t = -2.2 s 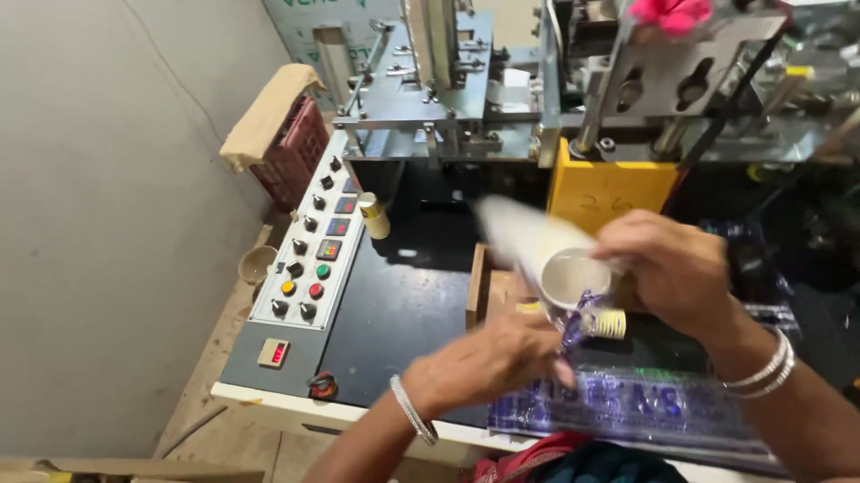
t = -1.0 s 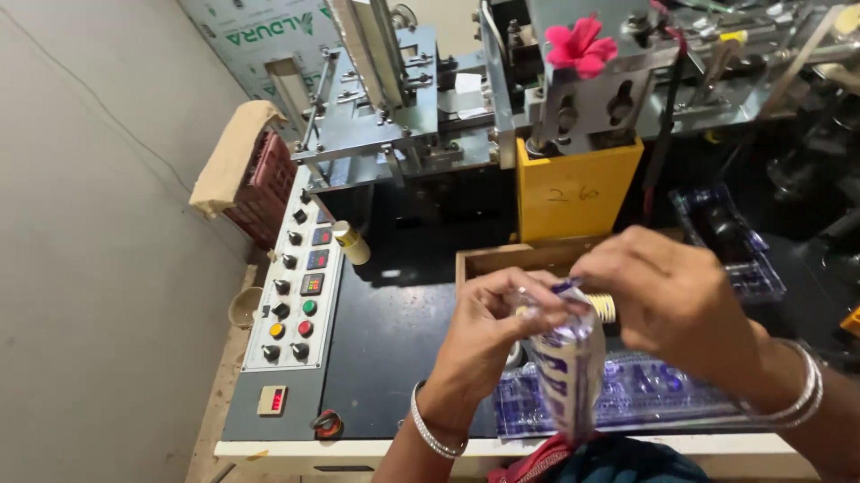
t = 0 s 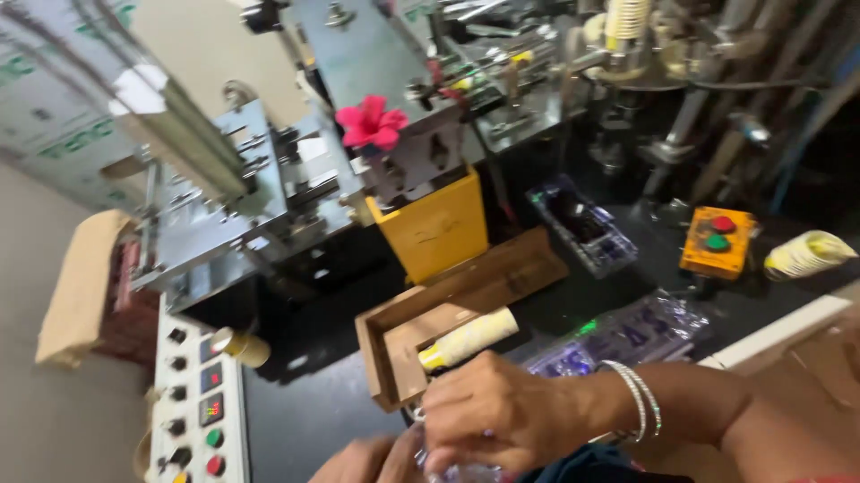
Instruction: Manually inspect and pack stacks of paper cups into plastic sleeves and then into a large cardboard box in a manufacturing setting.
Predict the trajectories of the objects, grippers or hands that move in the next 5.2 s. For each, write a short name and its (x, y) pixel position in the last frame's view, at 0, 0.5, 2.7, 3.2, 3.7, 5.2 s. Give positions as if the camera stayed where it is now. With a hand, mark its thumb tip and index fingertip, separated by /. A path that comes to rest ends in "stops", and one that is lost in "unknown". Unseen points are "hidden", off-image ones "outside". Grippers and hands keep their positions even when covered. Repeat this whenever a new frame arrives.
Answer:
sleeved cup stack with purple lettering: (450, 466) (361, 406) (360, 445) stops
yellow paper cup stack: (469, 339) (471, 318) (428, 211) (447, 280) (451, 287) (460, 288)
yellow paper cup stack: hidden hidden (579, 79) (534, 216) (542, 192) (479, 353)
left hand: (401, 456)/(392, 437) (404, 424)/(354, 395) (488, 343)/(474, 324) (459, 291)/(450, 268) (485, 306)/(502, 271) (464, 328)/(465, 319)
right hand: (442, 456)/(458, 438) (461, 315)/(464, 281) (622, 184)/(624, 147) (513, 284)/(510, 275) (560, 280)/(576, 238) (567, 311)/(542, 311)

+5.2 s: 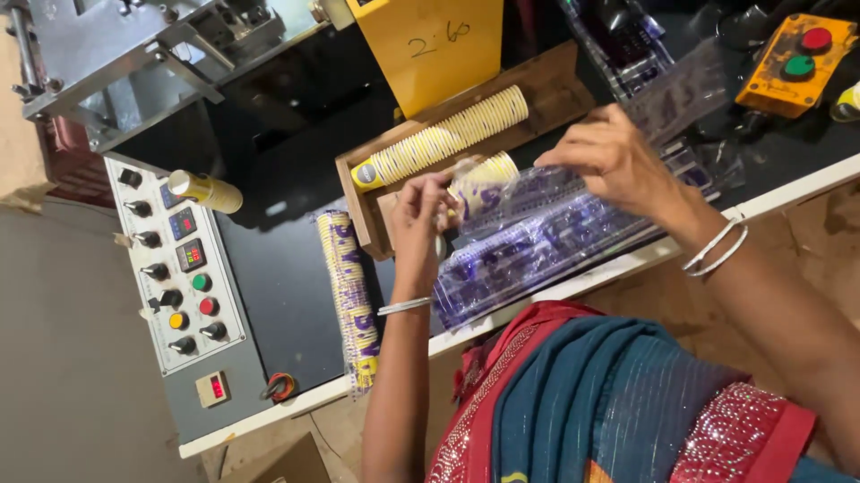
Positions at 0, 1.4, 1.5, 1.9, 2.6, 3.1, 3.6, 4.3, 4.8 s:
yellow paper cup stack: (441, 138) (493, 182) (510, 213) (534, 254) (529, 263) (544, 240) (586, 189) (587, 319) (814, 390)
clear plastic sleeve with purple print: (591, 154) (462, 218) (450, 218) (408, 184) (488, 153) (537, 201) (587, 192) (586, 270) (783, 355)
left hand: (446, 190)/(448, 177) (381, 170)/(380, 176) (395, 168)/(392, 173) (350, 154)/(352, 168) (468, 216)/(470, 202) (571, 340)/(577, 337) (769, 319)/(733, 297) (484, 210)/(502, 197) (641, 365)/(671, 363)
right hand: (576, 161)/(545, 162) (547, 210)/(528, 185) (546, 216)/(506, 196) (510, 177)/(469, 190) (500, 185)/(473, 197) (593, 287)/(576, 275) (621, 285)/(639, 217) (683, 195)/(652, 181) (821, 293)/(836, 267)

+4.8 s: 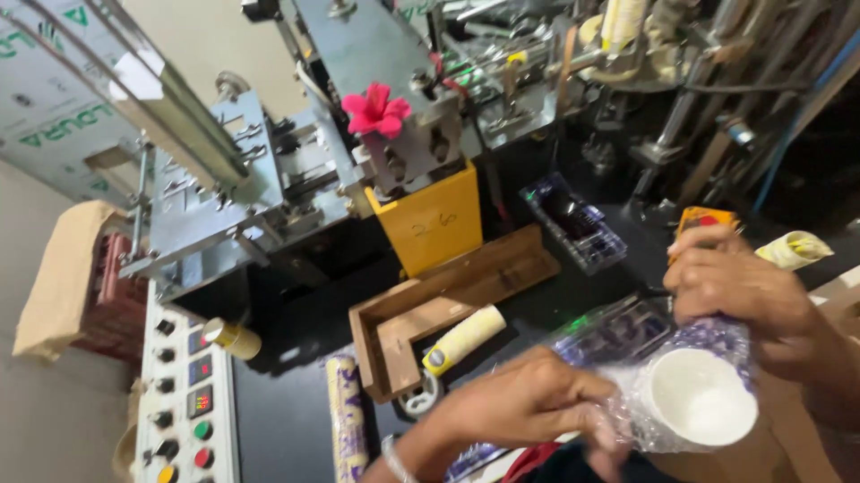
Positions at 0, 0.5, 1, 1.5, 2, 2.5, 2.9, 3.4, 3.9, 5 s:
yellow paper cup stack: (692, 398) (721, 320) (602, 356) (596, 306) (560, 340) (461, 413) (300, 432) (278, 465) stops
yellow paper cup stack: (464, 338) (464, 338) (464, 338) (464, 338) (464, 338) (464, 338) (435, 351) (420, 295) (399, 311) (399, 311)
clear plastic sleeve with purple print: (679, 389) (714, 313) (605, 344) (594, 297) (558, 330) (466, 412) (300, 432) (278, 465) stops
L-shaped wooden tray: (450, 295) (450, 295) (450, 295) (450, 295) (450, 295) (450, 295) (450, 295) (407, 307) (427, 289) (451, 290)
left hand: (590, 409)/(609, 404) (524, 200)/(554, 239) (610, 287)/(613, 281) (585, 272)/(567, 262) (543, 284)/(525, 257) (431, 399)/(417, 375) (335, 436)/(273, 417) (369, 400)/(344, 392) (386, 385)/(356, 378) (427, 357)/(423, 351)
right hand: (684, 342)/(681, 320) (649, 189)/(660, 184) (600, 270)/(584, 251) (602, 291)/(603, 263) (569, 318)/(555, 271) (505, 368)/(527, 372) (448, 360)/(433, 323) (454, 292)/(477, 267) (493, 291)/(521, 272) (642, 275)/(639, 278)

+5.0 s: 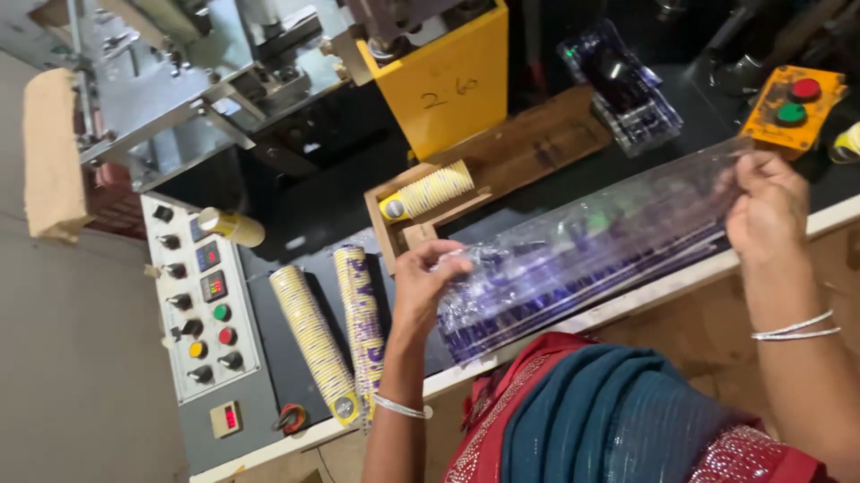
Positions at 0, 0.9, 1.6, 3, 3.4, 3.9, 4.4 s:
clear plastic sleeve with purple print: (598, 228) (607, 268) (591, 310) (531, 307) (530, 310) (521, 317) (545, 318)
left hand: (461, 257)/(455, 250) (481, 253)/(480, 253) (497, 275)/(493, 265) (481, 258)/(493, 261) (487, 259)/(486, 264) (487, 264)/(485, 267) (514, 282)/(501, 254)
right hand: (744, 154)/(739, 158) (516, 305)/(509, 278) (511, 311)/(508, 305) (530, 247)/(533, 248) (528, 263)/(531, 256) (543, 280)/(533, 273) (542, 266)/(539, 262)

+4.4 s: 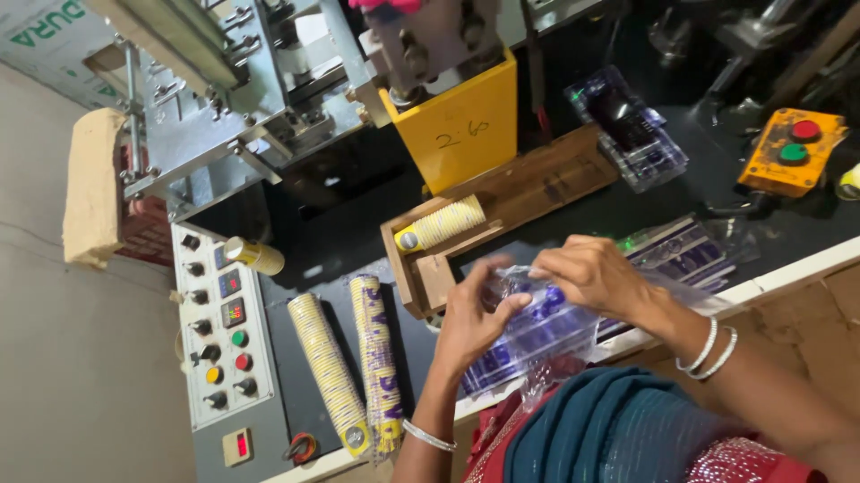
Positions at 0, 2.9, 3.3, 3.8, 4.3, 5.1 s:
yellow paper cup stack: hidden outside (531, 193) (503, 202) (500, 203) (511, 216)
clear plastic sleeve with purple print: (548, 322) (545, 333) (536, 323) (557, 305) (555, 309) (503, 266)
single paper cup: hidden hidden hidden hidden (544, 176) (475, 282)
left hand: (518, 287)/(505, 262) (469, 320)/(469, 315) (479, 291)/(481, 300) (505, 260)/(503, 269) (500, 269)/(500, 277) (425, 251)/(423, 263)
right hand: (544, 274)/(541, 270) outside (517, 234)/(520, 215) (558, 201)/(554, 184) (549, 191)/(548, 182) (534, 220)/(542, 199)

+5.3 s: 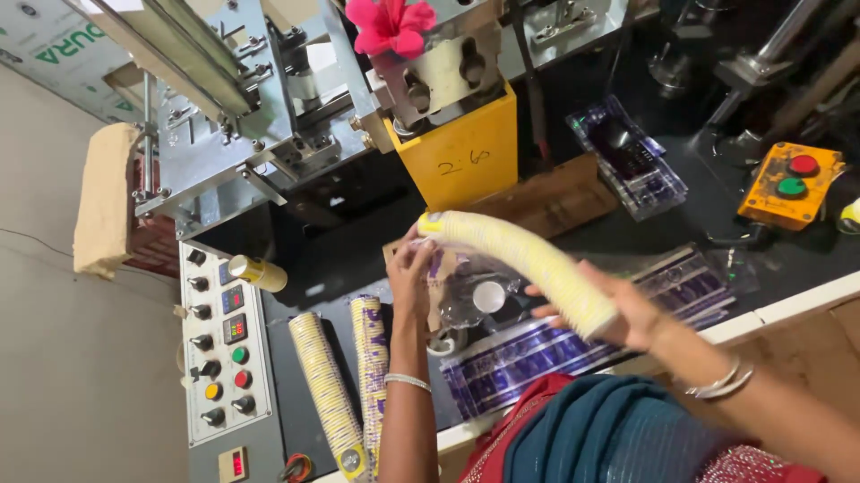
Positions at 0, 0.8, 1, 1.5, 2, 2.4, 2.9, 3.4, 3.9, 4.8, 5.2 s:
yellow paper cup stack: (464, 229) (515, 273) (503, 281) (507, 285) (534, 272) (575, 271) (600, 261) hidden hidden hidden hidden
yellow paper cup stack: (544, 266) (565, 352) (561, 353) (568, 366) (580, 358) (601, 353) (610, 342) (666, 314) (595, 320) (601, 348) (654, 350)
clear plastic sleeve with purple print: (484, 288) (468, 244) (461, 241) (487, 245) (532, 266) (579, 270) (603, 286) (663, 311) (591, 313) (598, 326) (650, 345)
left hand: (426, 244)/(421, 223) (412, 233)/(422, 235) (418, 222)/(430, 224) (436, 239)/(443, 239) (562, 326)/(558, 325) (588, 327)/(588, 332) (590, 390)/(596, 382) (669, 280)/(664, 279) (525, 212)/(529, 211) (538, 256)/(548, 261) (618, 408)/(612, 283)
right hand: (580, 256)/(535, 265) (530, 264)/(507, 277) (517, 273)/(490, 283) (529, 278)/(496, 284) (558, 276)/(540, 279) (601, 270)/(574, 282) (640, 369)/(644, 380) (651, 387)/(655, 319) (730, 276)/(718, 262) (638, 267)/(624, 266) (680, 323)/(665, 293)

